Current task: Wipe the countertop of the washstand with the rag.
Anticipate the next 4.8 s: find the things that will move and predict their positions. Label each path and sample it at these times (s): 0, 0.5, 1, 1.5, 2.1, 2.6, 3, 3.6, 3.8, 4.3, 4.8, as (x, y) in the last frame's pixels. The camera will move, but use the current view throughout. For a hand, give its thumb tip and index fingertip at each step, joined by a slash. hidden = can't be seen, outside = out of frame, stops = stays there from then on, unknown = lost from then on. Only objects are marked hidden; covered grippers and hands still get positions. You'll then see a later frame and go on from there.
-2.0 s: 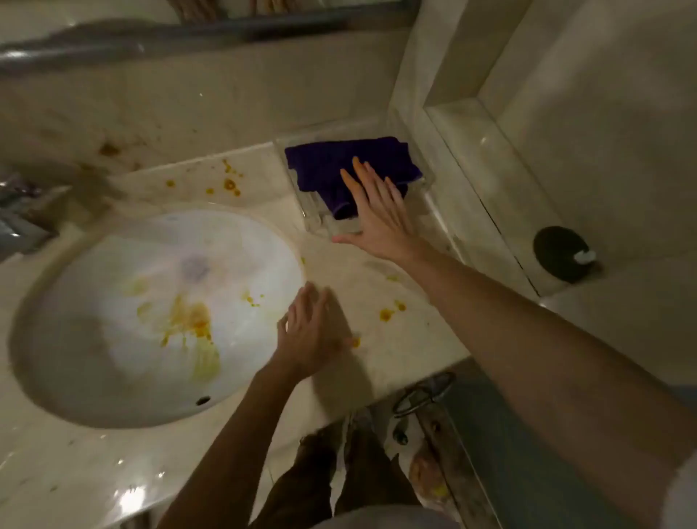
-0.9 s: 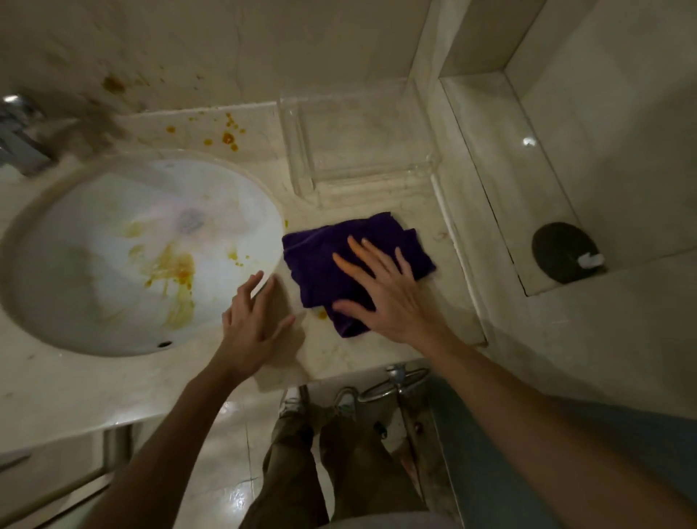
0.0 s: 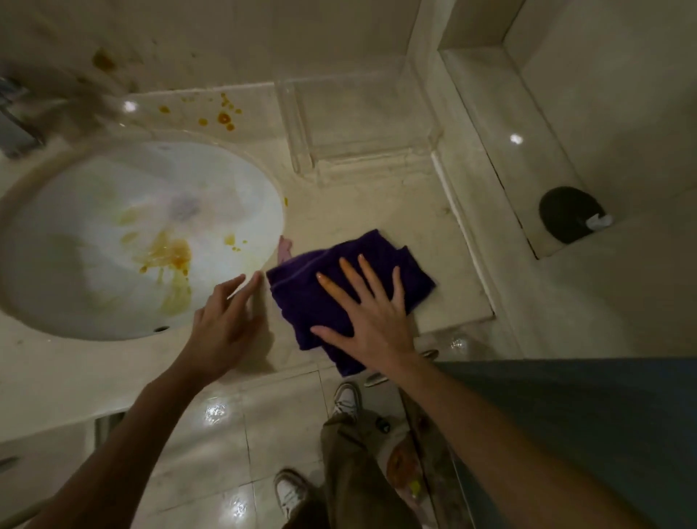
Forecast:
purple rag: (348, 298) (420, 274) (390, 240) (313, 209) (414, 296) (18, 393) outside outside outside outside outside
left hand: (258, 318)/(256, 274) (261, 320)/(255, 274) (260, 321)/(253, 272) (269, 326)/(247, 274) (214, 343)/(198, 293) outside outside outside outside outside outside
right hand: (315, 329)/(324, 277) (385, 290)/(411, 248) (351, 257)/(377, 216) (265, 224)/(289, 188) (379, 318)/(399, 271) outside outside outside outside outside outside

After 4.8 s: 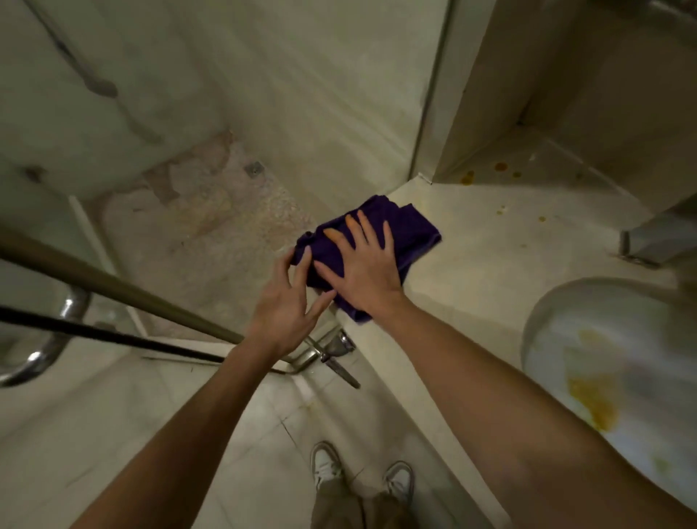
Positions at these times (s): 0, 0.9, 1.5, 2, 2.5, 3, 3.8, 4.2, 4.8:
purple rag: (368, 249) (478, 230) (426, 312) (443, 270) (512, 194) (518, 223) (561, 186) (511, 260) (550, 174)
left hand: (331, 289)/(307, 246) (419, 279)/(410, 237) (372, 256)/(374, 245) (399, 266)/(398, 241) (449, 279)/(448, 218) (447, 281)/(446, 218) (447, 278)/(445, 221) (449, 303)/(450, 218) (449, 299)/(444, 215)
right hand: (319, 261)/(333, 231) (432, 215)/(458, 194) (369, 310)/(391, 279) (401, 274)/(422, 245) (476, 180)/(490, 168) (477, 217)/(496, 202) (523, 172)/(540, 159) (458, 273)/(492, 228) (517, 166)/(533, 147)

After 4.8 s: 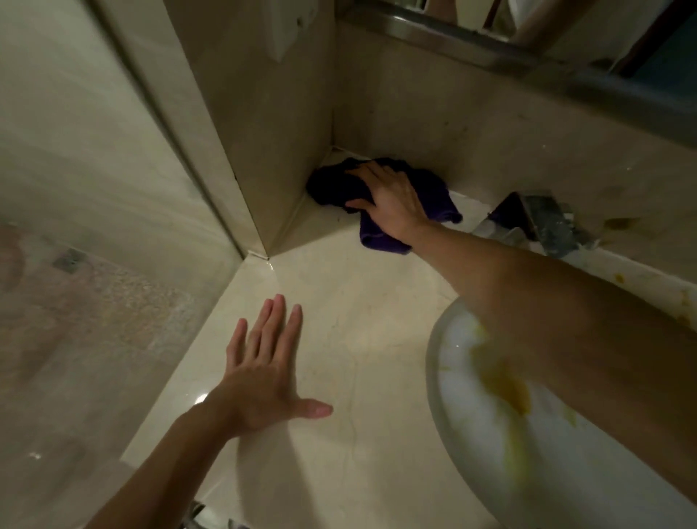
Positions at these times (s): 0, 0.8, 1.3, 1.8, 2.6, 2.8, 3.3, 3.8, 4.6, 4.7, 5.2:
purple rag: (383, 199) (481, 153) (400, 152) (579, 167) (522, 152) (652, 204) (608, 229) outside (592, 270) (584, 273) (659, 306)
left hand: (338, 410)/(295, 301) (410, 355)/(390, 261) (411, 352)/(391, 259) (416, 354)/(393, 260) (412, 351)/(396, 259) (408, 353)/(400, 263) (450, 342)/(449, 289) (457, 355)/(447, 288) (465, 366)/(450, 287) stops
right hand: (350, 202)/(357, 174) (518, 184)/(479, 168) (419, 181)/(393, 155) (587, 183)/(547, 166) (538, 167)/(504, 158) (677, 214)/(635, 196) (616, 230)/(582, 218) outside (557, 274)/(587, 254) (561, 288)/(582, 254) (634, 296)/(649, 285)

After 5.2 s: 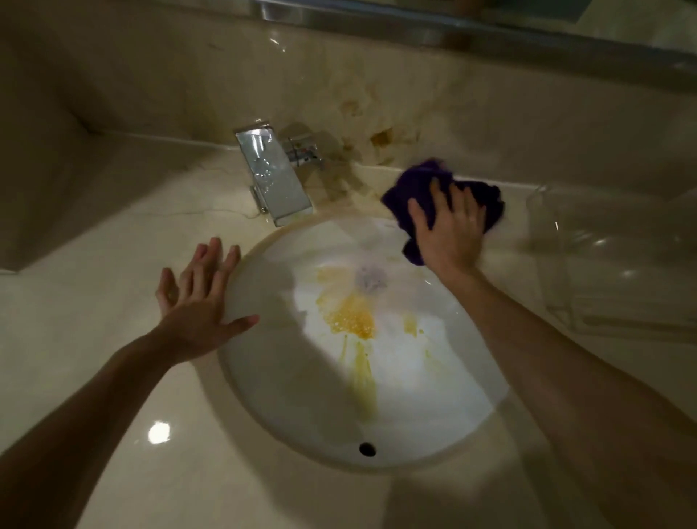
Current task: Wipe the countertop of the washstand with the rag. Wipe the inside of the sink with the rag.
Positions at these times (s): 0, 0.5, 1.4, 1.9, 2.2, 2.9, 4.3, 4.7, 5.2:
purple rag: (441, 207) (367, 213) (274, 342) (419, 351) (311, 332) (316, 403) (453, 320) (295, 314) (262, 325)
left hand: (258, 316)/(232, 245) (261, 319)/(233, 245) (245, 306)/(233, 249) (247, 313)/(233, 250) (256, 310)/(235, 246) (251, 308)/(232, 244) (236, 320)/(236, 246) (231, 321)/(232, 245) (249, 292)/(236, 244)
right hand: (414, 204)/(436, 190) (357, 233)/(356, 199) (276, 372)/(263, 341) (424, 378)/(407, 354) (317, 362)/(304, 337) (321, 431)/(307, 410) (462, 349)/(450, 333) (281, 345)/(283, 316) (237, 344)/(237, 304)

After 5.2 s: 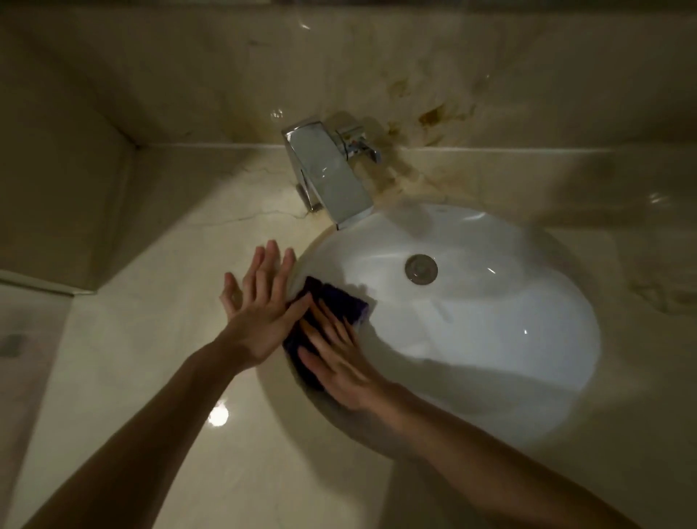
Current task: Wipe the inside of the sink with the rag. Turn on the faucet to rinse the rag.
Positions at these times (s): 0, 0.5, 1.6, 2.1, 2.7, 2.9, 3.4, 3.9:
purple rag: (323, 325) (384, 292) (389, 305) (388, 307) (377, 309) (360, 298) (375, 298) (386, 286)
left hand: (310, 295)/(291, 247) (298, 327)/(286, 248) (298, 326)/(284, 249) (353, 304)/(341, 269) (359, 283)/(346, 276) (340, 263)/(331, 241) (350, 242)/(315, 244) (350, 256)/(324, 249)
right hand: (300, 345)/(296, 306) (363, 328)/(363, 293) (374, 145)/(349, 113) (391, 266)/(397, 239) (369, 279)/(375, 268) (360, 256)/(360, 256) (356, 240)/(382, 222) (397, 246)/(412, 213)

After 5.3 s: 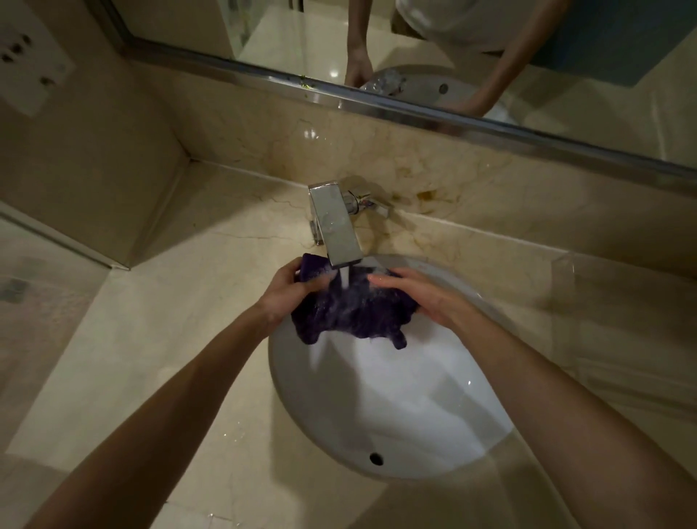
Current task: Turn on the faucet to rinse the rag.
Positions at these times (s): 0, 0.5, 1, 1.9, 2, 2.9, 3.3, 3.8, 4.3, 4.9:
purple rag: (353, 303) (361, 302) (356, 295) (344, 295) (339, 296) (332, 298) (350, 288) (362, 295) (353, 311) (341, 292)
left hand: (333, 279)/(326, 265) (368, 328)/(365, 270) (350, 314)/(336, 272) (348, 298)/(332, 294) (339, 303)/(342, 295) (357, 323)/(338, 306) (350, 319)/(340, 289) (346, 302)/(342, 288) (332, 295)/(358, 273) (333, 310)/(336, 302)
right hand: (366, 284)/(367, 282) (353, 272)/(349, 285) (367, 270)/(354, 276) (346, 303)/(352, 294) (335, 285)/(348, 285) (350, 301)/(343, 284) (355, 317)/(355, 263) (371, 262)/(357, 281) (359, 330)/(338, 322) (344, 282)/(350, 281)

